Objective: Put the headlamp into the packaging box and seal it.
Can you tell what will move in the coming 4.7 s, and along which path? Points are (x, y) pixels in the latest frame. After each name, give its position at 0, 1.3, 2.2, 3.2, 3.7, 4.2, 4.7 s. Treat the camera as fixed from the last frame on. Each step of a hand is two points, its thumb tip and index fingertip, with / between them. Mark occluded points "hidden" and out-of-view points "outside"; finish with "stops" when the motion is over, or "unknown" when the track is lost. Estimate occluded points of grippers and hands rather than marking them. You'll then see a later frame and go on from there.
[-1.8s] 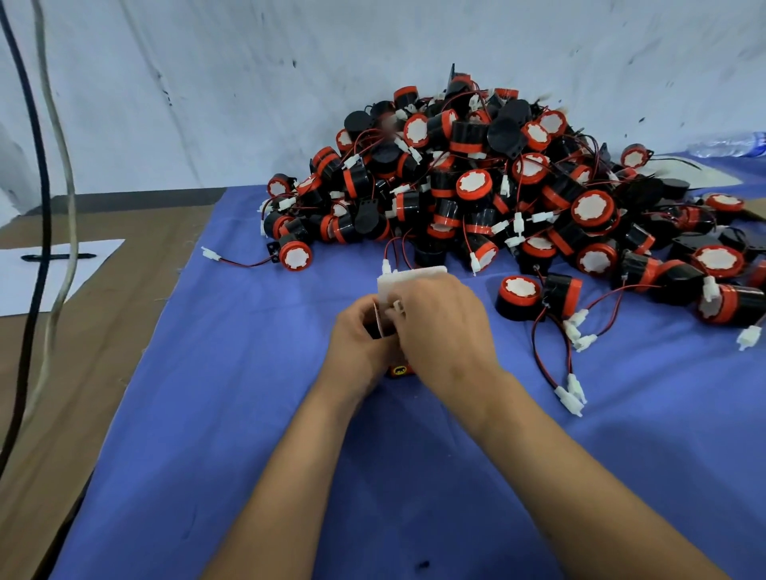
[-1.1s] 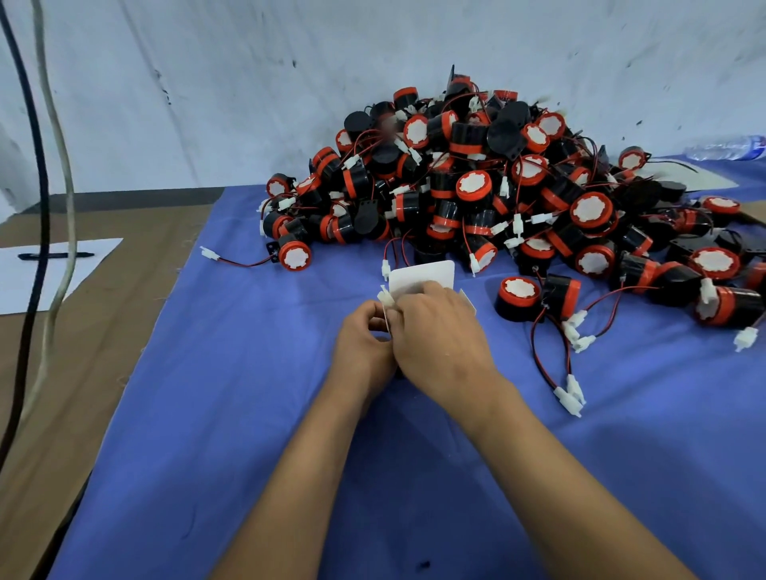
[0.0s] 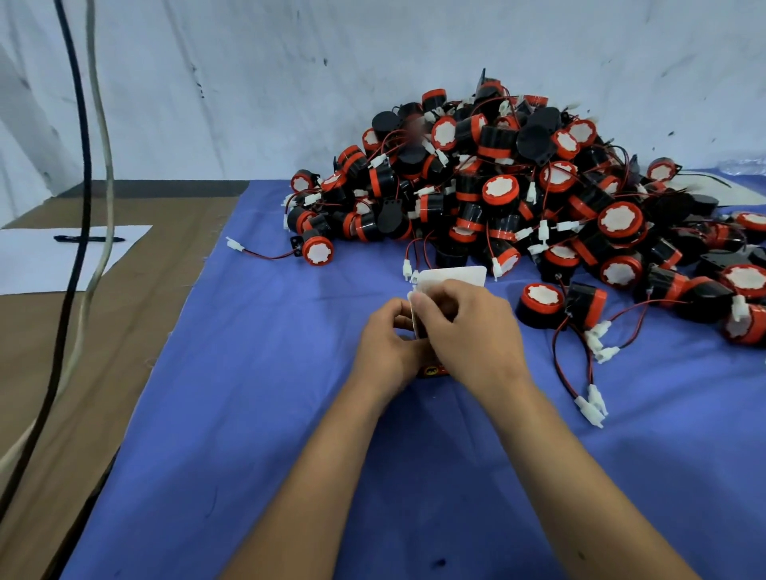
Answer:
red cardboard packaging box: (436, 335) (434, 323) (449, 327) (453, 347) (436, 342) stops
red and black headlamp: (443, 311) hidden hidden (448, 337) hidden hidden hidden
left hand: (432, 337)/(430, 322) (444, 366)/(423, 336) (441, 358)/(437, 321) (416, 315)/(428, 312) (401, 328)/(429, 321) (436, 347)/(430, 335) (432, 368)/(431, 314)
right hand: (412, 294)/(420, 311) (429, 329)/(434, 353) (443, 345)/(429, 353) (471, 318)/(460, 295) (452, 357)/(445, 323) (443, 352)/(445, 329) (438, 346)/(439, 316)

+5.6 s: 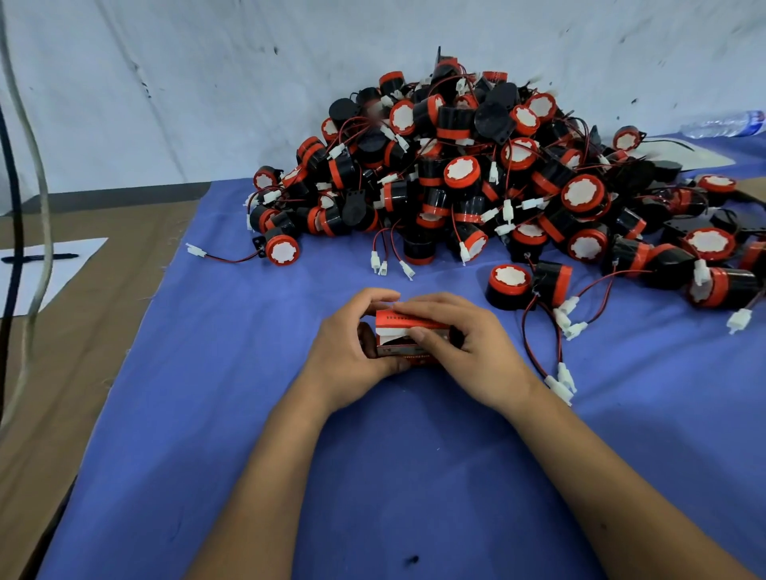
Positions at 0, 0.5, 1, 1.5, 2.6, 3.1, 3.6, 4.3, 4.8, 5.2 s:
red cardboard packaging box: (405, 334) (402, 330) (403, 330) (409, 326) (415, 328) (417, 329) (410, 321) (410, 318) (414, 319) (419, 321)
left hand: (413, 362)/(400, 300) (392, 327)/(392, 324) (394, 312)/(393, 306) (400, 336)/(396, 320) (401, 348)/(406, 298) (400, 347)/(404, 310) (392, 321)/(396, 314) (398, 319)/(386, 305) (398, 322)/(414, 309) (407, 326)/(414, 313)
right hand: (414, 327)/(398, 305) (413, 320)/(410, 313) (412, 313)/(415, 304) (416, 321)/(421, 314) (420, 322)/(421, 306) (421, 329)/(415, 313) (428, 321)/(428, 313) (421, 318)/(425, 317) (425, 316)/(424, 312) (436, 320)/(435, 317)

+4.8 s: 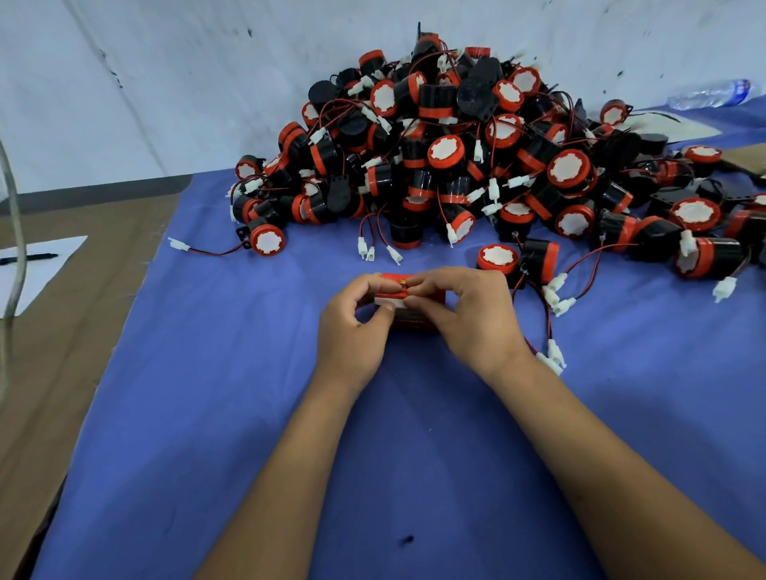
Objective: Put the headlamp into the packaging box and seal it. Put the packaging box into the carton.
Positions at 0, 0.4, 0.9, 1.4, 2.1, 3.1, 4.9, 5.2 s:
red cardboard packaging box: (402, 303) (407, 305) (407, 305) (407, 302) (387, 293) (383, 300) hidden hidden
left hand: (386, 307)/(401, 292) (395, 310)/(401, 297) (403, 317)/(407, 286) (405, 323)/(405, 285) (411, 321)/(373, 256) (411, 309)/(365, 272) outside outside
right hand: (413, 299)/(411, 295) (424, 302)/(422, 300) (431, 309)/(424, 294) (425, 298)/(418, 290) (410, 294)/(393, 264) (404, 298)/(401, 287) outside outside

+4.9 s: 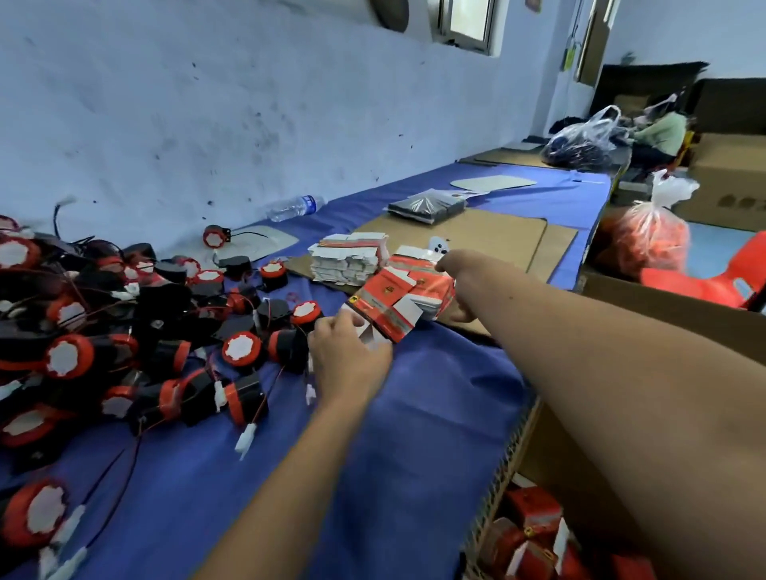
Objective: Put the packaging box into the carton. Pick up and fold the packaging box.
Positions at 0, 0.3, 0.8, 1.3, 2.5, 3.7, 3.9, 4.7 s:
red cardboard packaging box: (383, 305) (398, 297) (297, 293) outside outside outside outside outside
stack of flat red box blanks: (425, 281) (431, 276) (401, 308) (358, 352) stops
left hand: (384, 341)/(360, 326) (410, 333)/(368, 288) (318, 308)/(289, 307) outside outside outside outside outside
right hand: (435, 271)/(431, 284) (410, 277)/(416, 287) unknown

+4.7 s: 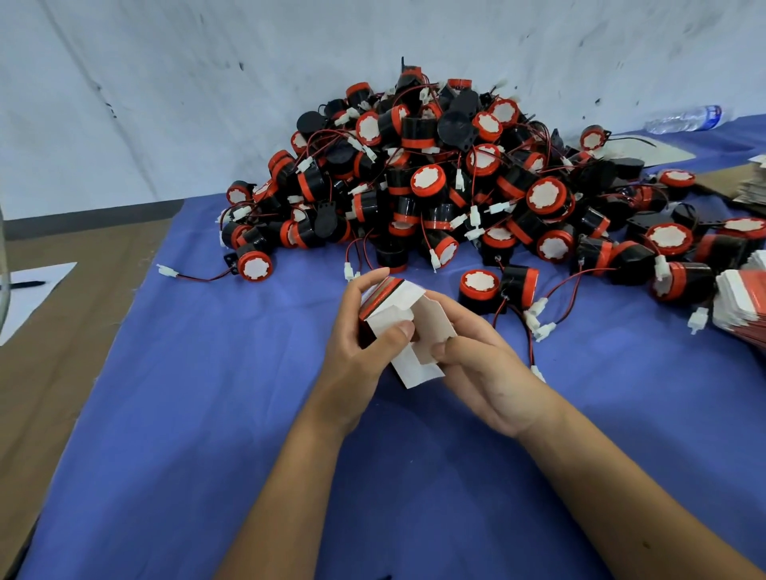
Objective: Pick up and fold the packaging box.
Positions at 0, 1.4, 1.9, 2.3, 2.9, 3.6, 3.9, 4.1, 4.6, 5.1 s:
red cardboard packaging box: (405, 326) (411, 316) (393, 303) (397, 300) (394, 306) (399, 314) (403, 323) (408, 324) (389, 312) (420, 291)
left hand: (406, 322)/(394, 276) (408, 350)/(400, 263) (381, 292)/(375, 267) (394, 289)/(393, 284) (397, 301)/(395, 281) (408, 313)/(396, 277) (413, 336)/(405, 282) (409, 339)/(407, 284) (396, 310)/(381, 273) (429, 310)/(387, 260)
right hand: (430, 350)/(397, 300) (433, 337)/(407, 295) (406, 335)/(405, 297) (421, 313)/(404, 300) (439, 311)/(403, 306) (408, 335)/(415, 293) (442, 315)/(421, 290) (439, 312)/(433, 288) (404, 333)/(404, 303) (429, 310)/(424, 300)

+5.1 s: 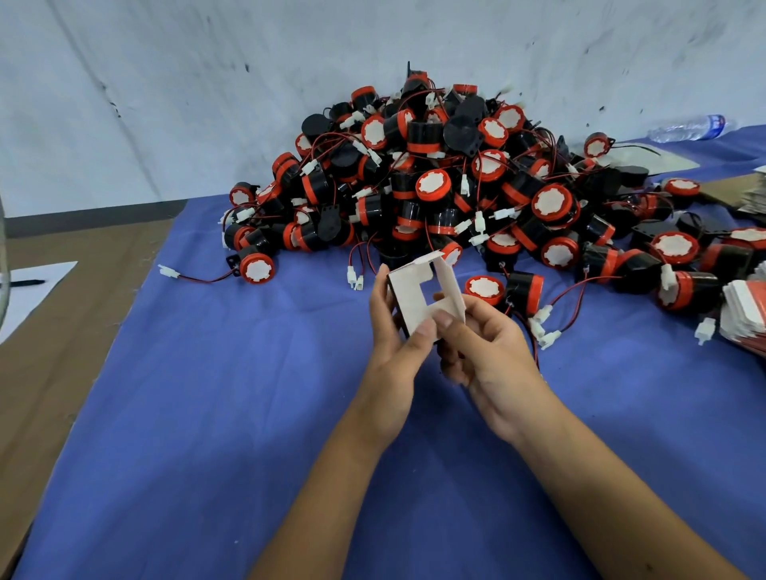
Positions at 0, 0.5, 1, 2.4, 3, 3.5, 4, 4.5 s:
red cardboard packaging box: (425, 297) (416, 300) (438, 314) (434, 313) (455, 312) (433, 335) (430, 330) (436, 317)
left hand: (435, 316)/(392, 265) (413, 317)/(387, 264) (449, 329)/(430, 260) (431, 326)/(446, 301) (446, 342)/(437, 267) (420, 312)/(423, 277) (404, 303)/(418, 275) (384, 298)/(394, 288)
right hand: (434, 316)/(428, 305) (476, 285)/(417, 315) (455, 292)/(429, 282) (441, 306)/(434, 301) (454, 309)/(450, 298) (427, 330)/(422, 306) (429, 324)/(424, 299) (419, 353)/(427, 339)

